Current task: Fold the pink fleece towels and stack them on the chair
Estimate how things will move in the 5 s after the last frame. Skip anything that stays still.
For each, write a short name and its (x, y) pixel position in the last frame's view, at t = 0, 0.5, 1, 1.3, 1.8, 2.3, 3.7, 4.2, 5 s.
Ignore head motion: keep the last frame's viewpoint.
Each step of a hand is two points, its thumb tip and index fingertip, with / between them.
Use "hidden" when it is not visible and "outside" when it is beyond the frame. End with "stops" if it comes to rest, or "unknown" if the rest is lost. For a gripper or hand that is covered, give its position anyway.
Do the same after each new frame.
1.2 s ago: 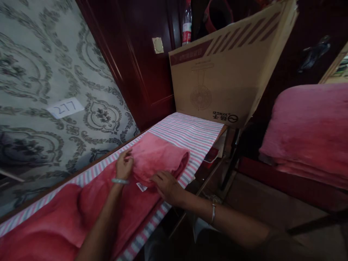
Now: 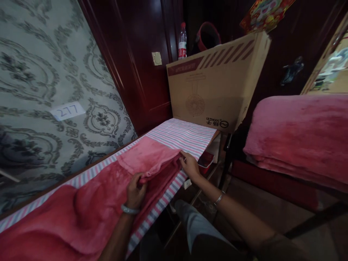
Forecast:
pink fleece towel: (101, 203) (101, 201) (104, 198) (103, 198) (103, 198) (101, 201) (134, 179) (144, 174) (135, 184)
right hand: (181, 158)/(178, 152) (180, 157)/(178, 155) (184, 155)/(183, 157) (182, 160)/(179, 160) (177, 159)/(177, 159) (179, 157)/(179, 158) (184, 161)/(181, 157) (183, 159)/(180, 156) (182, 160)/(179, 152)

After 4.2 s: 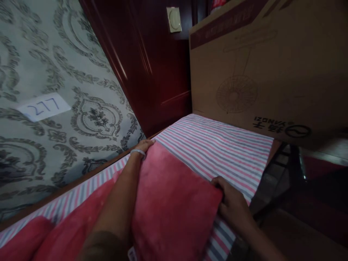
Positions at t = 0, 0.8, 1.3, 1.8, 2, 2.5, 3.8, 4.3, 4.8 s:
pink fleece towel: (147, 214) (131, 236) outside outside outside outside outside outside outside
left hand: (157, 141)/(153, 145) (148, 153)/(144, 156) (160, 205)/(158, 184) (168, 260)/(167, 249) outside/(160, 258) (154, 260)/outside outside (142, 206)/(139, 195) (122, 175)/(120, 175)
right hand: (217, 197)/(210, 188) (215, 197)/(209, 179) (231, 212)/(225, 202) (221, 238)/(204, 223) (213, 249)/(193, 238) (195, 241)/(185, 237) (204, 231)/(197, 225) (209, 232)/(196, 224) (209, 231)/(196, 224)

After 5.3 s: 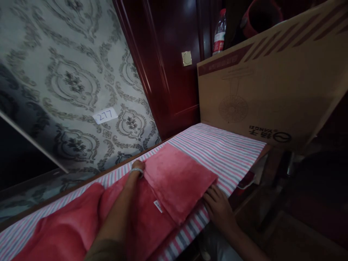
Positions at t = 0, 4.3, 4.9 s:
pink fleece towel: (130, 210) (110, 224) (123, 212)
left hand: (146, 161)/(143, 161) (154, 187)/(149, 168) (170, 210)/(177, 207)
right hand: (207, 198)/(198, 194) (189, 216)/(183, 217) (183, 214)/(178, 213)

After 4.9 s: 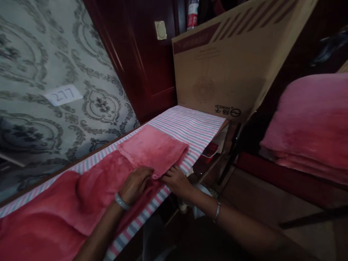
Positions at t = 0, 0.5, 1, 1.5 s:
pink fleece towel: (103, 188) (103, 181) (104, 183) (101, 197)
left hand: (150, 178)/(156, 176) (146, 178)/(155, 175) (162, 160)/(155, 147) (160, 163)/(154, 151)
right hand: (162, 180)/(157, 180) (163, 179)/(161, 179) (179, 153)/(176, 143) (181, 145)/(179, 142)

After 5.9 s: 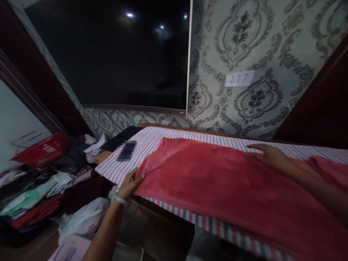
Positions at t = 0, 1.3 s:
pink fleece towel: (239, 185) (184, 166)
right hand: (235, 149)/(230, 146) (173, 102)/(170, 102)

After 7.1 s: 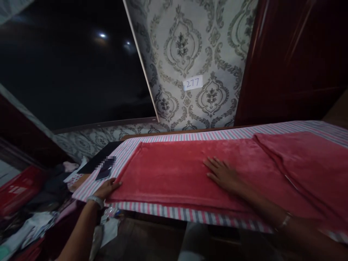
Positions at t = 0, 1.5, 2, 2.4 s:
pink fleece towel: (234, 167) (252, 171) stops
left hand: (124, 181)/(118, 179) (194, 195)/(201, 187) (228, 199)/(239, 193) (243, 203)/(251, 194)
right hand: (207, 172)/(203, 162) (195, 147)/(195, 138) (226, 149)/(223, 136) (230, 145)/(227, 135)

